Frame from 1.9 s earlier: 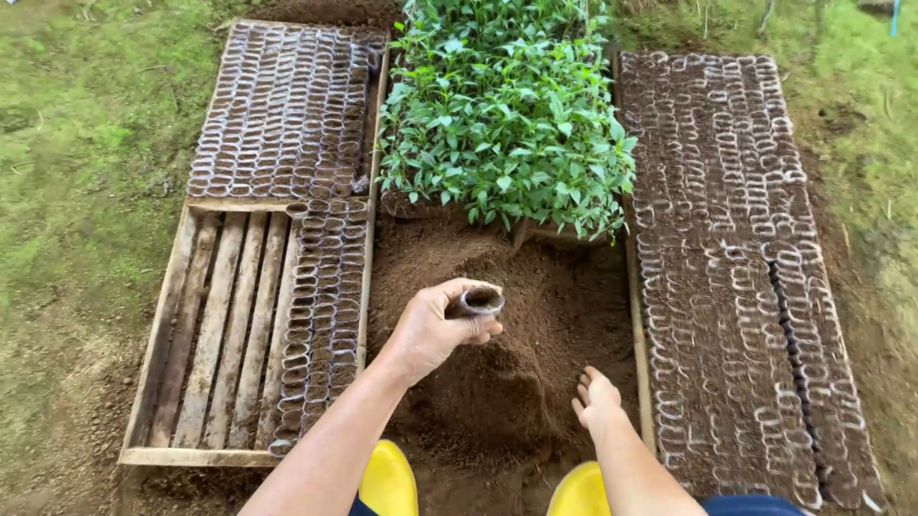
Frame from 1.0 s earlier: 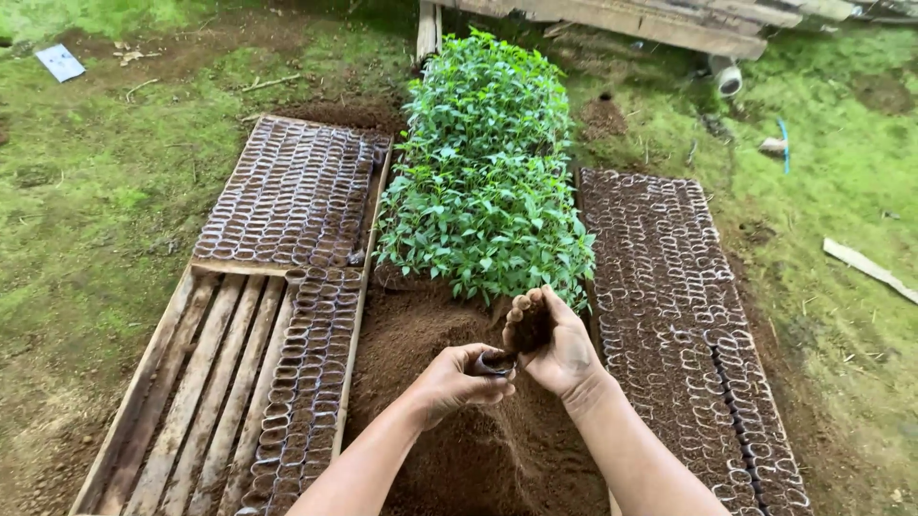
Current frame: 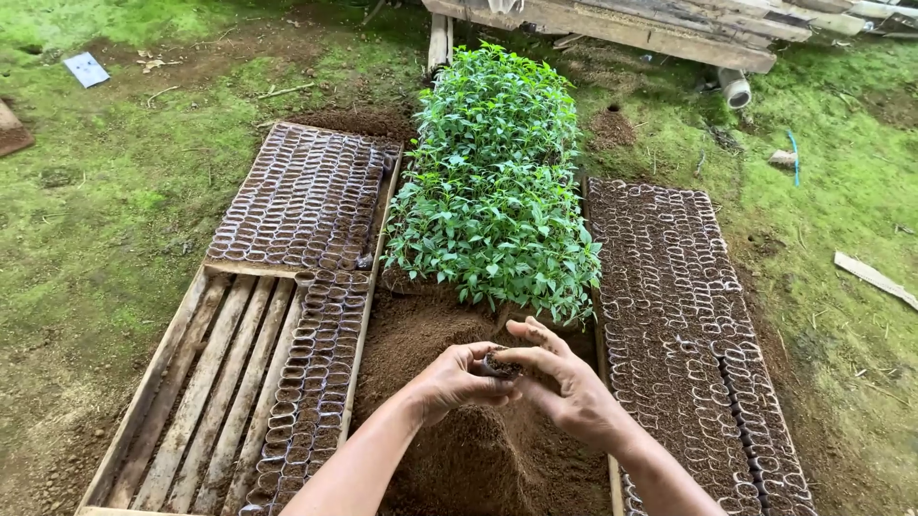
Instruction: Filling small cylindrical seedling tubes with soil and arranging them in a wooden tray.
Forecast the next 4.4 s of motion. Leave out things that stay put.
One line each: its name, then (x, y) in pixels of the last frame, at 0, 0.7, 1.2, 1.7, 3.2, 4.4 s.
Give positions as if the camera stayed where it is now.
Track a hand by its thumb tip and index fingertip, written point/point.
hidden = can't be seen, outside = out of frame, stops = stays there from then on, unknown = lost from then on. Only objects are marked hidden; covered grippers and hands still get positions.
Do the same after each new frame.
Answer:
left hand: (512, 390)/(520, 359) (515, 388)/(523, 364) (516, 398)/(529, 364) (519, 407)/(525, 379) (500, 381)/(505, 356) (513, 396)/(517, 374)
right hand: (519, 383)/(497, 356) (544, 364)/(537, 354) (556, 387)/(507, 349) (550, 404)/(492, 380) (548, 372)/(516, 356) (561, 402)/(499, 358)

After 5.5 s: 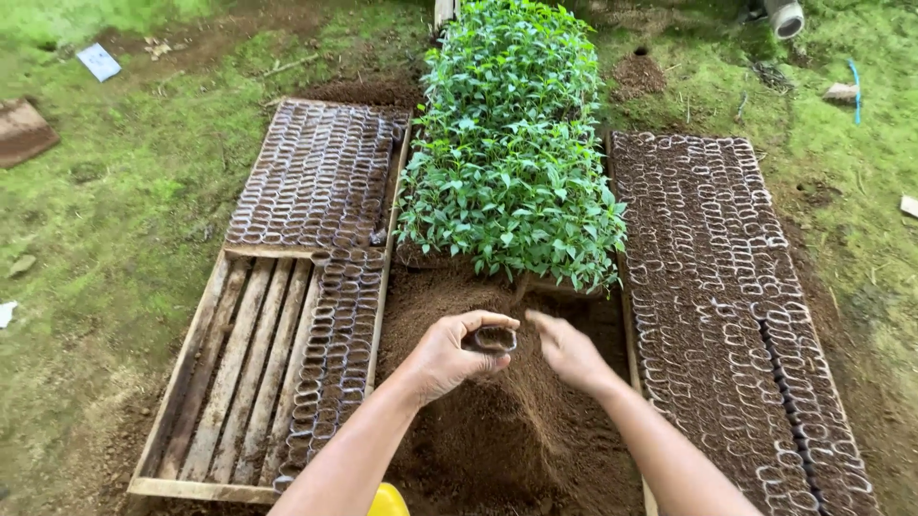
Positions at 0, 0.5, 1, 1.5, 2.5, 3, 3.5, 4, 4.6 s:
small plastic seedling tube: (491, 340) (488, 343) (508, 350) (505, 354) (492, 353) (495, 361) (509, 358) (527, 373) (511, 368)
left hand: (513, 363)/(512, 325) (506, 358)/(509, 328) (518, 375)/(527, 342) (523, 368)/(534, 346) (516, 371)/(526, 355) (516, 385)/(529, 367) (523, 373)/(531, 349) (516, 371)/(540, 356) (513, 374)/(527, 358)
right hand: (542, 341)/(524, 312) (520, 382)/(518, 377) (529, 332)/(501, 319) (560, 375)/(497, 343) (565, 370)/(501, 343) (566, 384)/(498, 353) (536, 366)/(519, 351) (551, 365)/(540, 362) (568, 381)/(504, 339)

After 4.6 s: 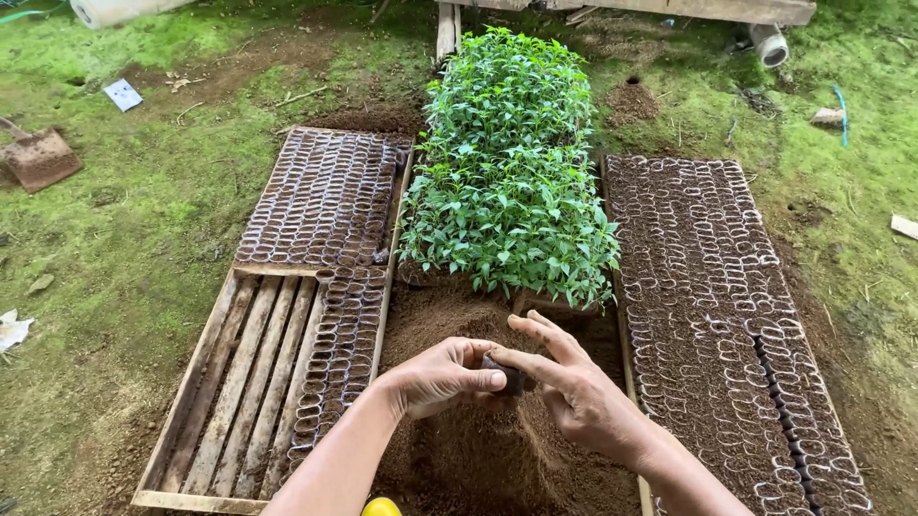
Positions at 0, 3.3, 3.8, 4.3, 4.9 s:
left hand: (503, 382)/(517, 368) (320, 305)/(307, 274) unknown

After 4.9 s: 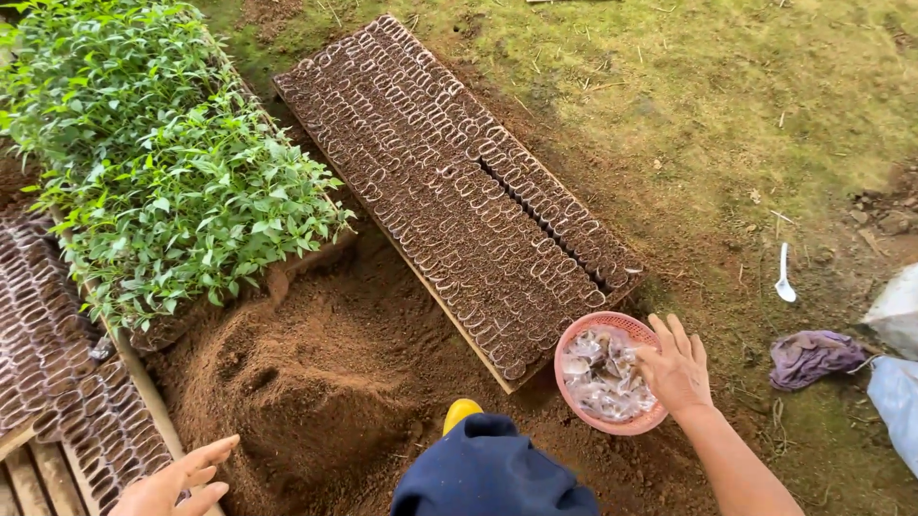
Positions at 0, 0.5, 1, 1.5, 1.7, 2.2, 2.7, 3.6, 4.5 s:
small plastic seedling tube: hidden (638, 345) (324, 384) (291, 394) (281, 392) (289, 390) (286, 393) (280, 390) (280, 404)
left hand: (225, 480)/(239, 434) (256, 473)/(270, 427) (318, 394)/(313, 378) (284, 401)/(284, 404) (281, 402)/(282, 404) (279, 393)/(280, 389) (286, 393)/(287, 401) (287, 388)/(280, 407) (302, 403)/(281, 412)
right hand: (642, 368)/(641, 364) (643, 340)/(648, 338) (316, 369)/(322, 370) (296, 368)/(298, 369) (288, 370)/(282, 367) (286, 381)/(288, 384) (288, 369)/(288, 375) (290, 377)/(280, 368) (289, 392)/(274, 391)

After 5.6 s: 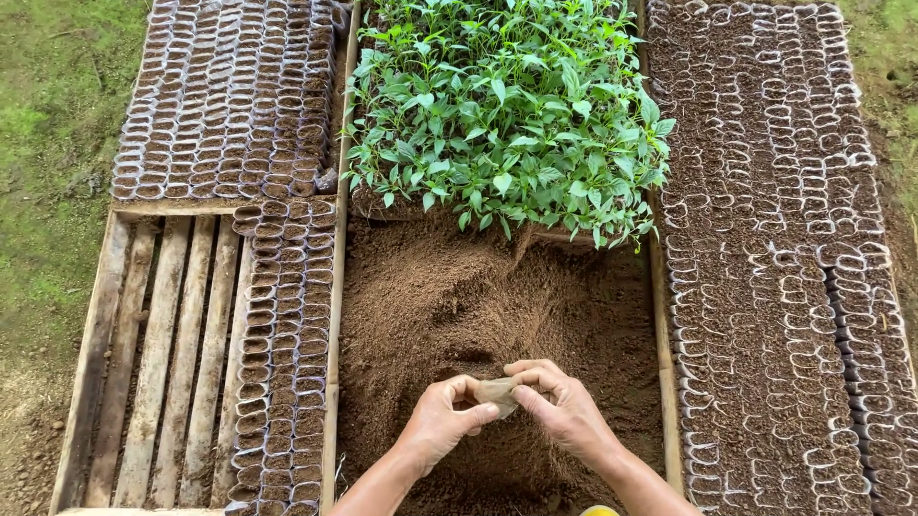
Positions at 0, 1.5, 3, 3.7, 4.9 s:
small plastic seedling tube: (496, 396) (493, 415) (489, 418) (464, 347) (504, 367)
left hand: (498, 408)/(492, 396) (492, 426)/(497, 397) (474, 420)/(469, 425) (452, 361)/(468, 352) (495, 378)/(499, 383)
right hand: (515, 391)/(505, 391) (504, 422)/(490, 414) (495, 425)/(489, 411) (486, 417)/(470, 377) (509, 347)/(501, 341)

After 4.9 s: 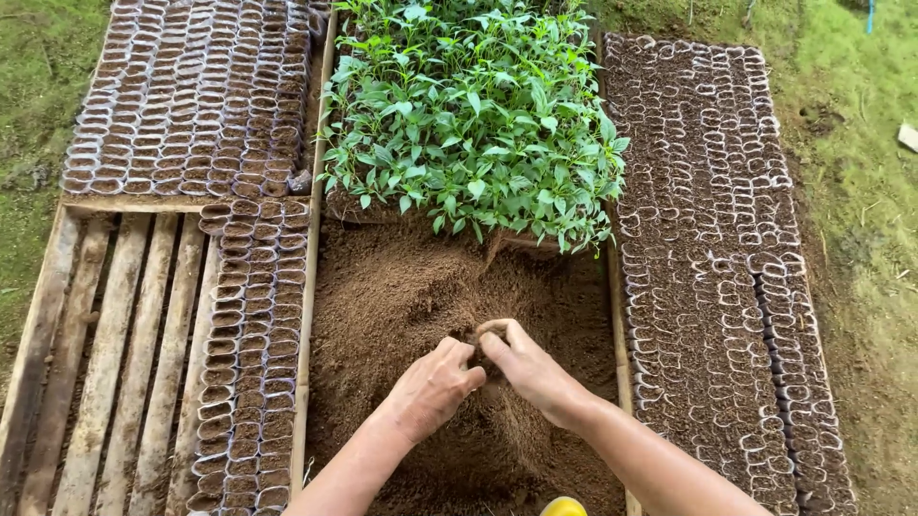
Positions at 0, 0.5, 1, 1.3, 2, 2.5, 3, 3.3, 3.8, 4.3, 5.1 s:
small plastic seedling tube: (475, 364) (467, 368) (467, 374) (468, 374) (464, 375) (462, 377) (461, 374) (461, 376) (459, 381) stops
left hand: (465, 375)/(470, 379) (449, 375)/(458, 380) (452, 375)/(468, 376) (451, 375)/(469, 379) (451, 379)/(457, 389) (442, 381)/(457, 383) (461, 373)/(454, 380) (452, 382)/(468, 380) (448, 375)/(444, 323) (446, 376)/(441, 321) (473, 405)/(478, 366)
right hand: (482, 339)/(474, 336) (495, 319)/(477, 309) (523, 359)/(524, 358) (527, 345)/(509, 349) (506, 325)/(495, 316) (500, 388)/(505, 360) (503, 359)/(494, 349) (503, 358)/(497, 358) (492, 377)/(468, 360) (473, 395)/(469, 380) (492, 392)/(461, 373)

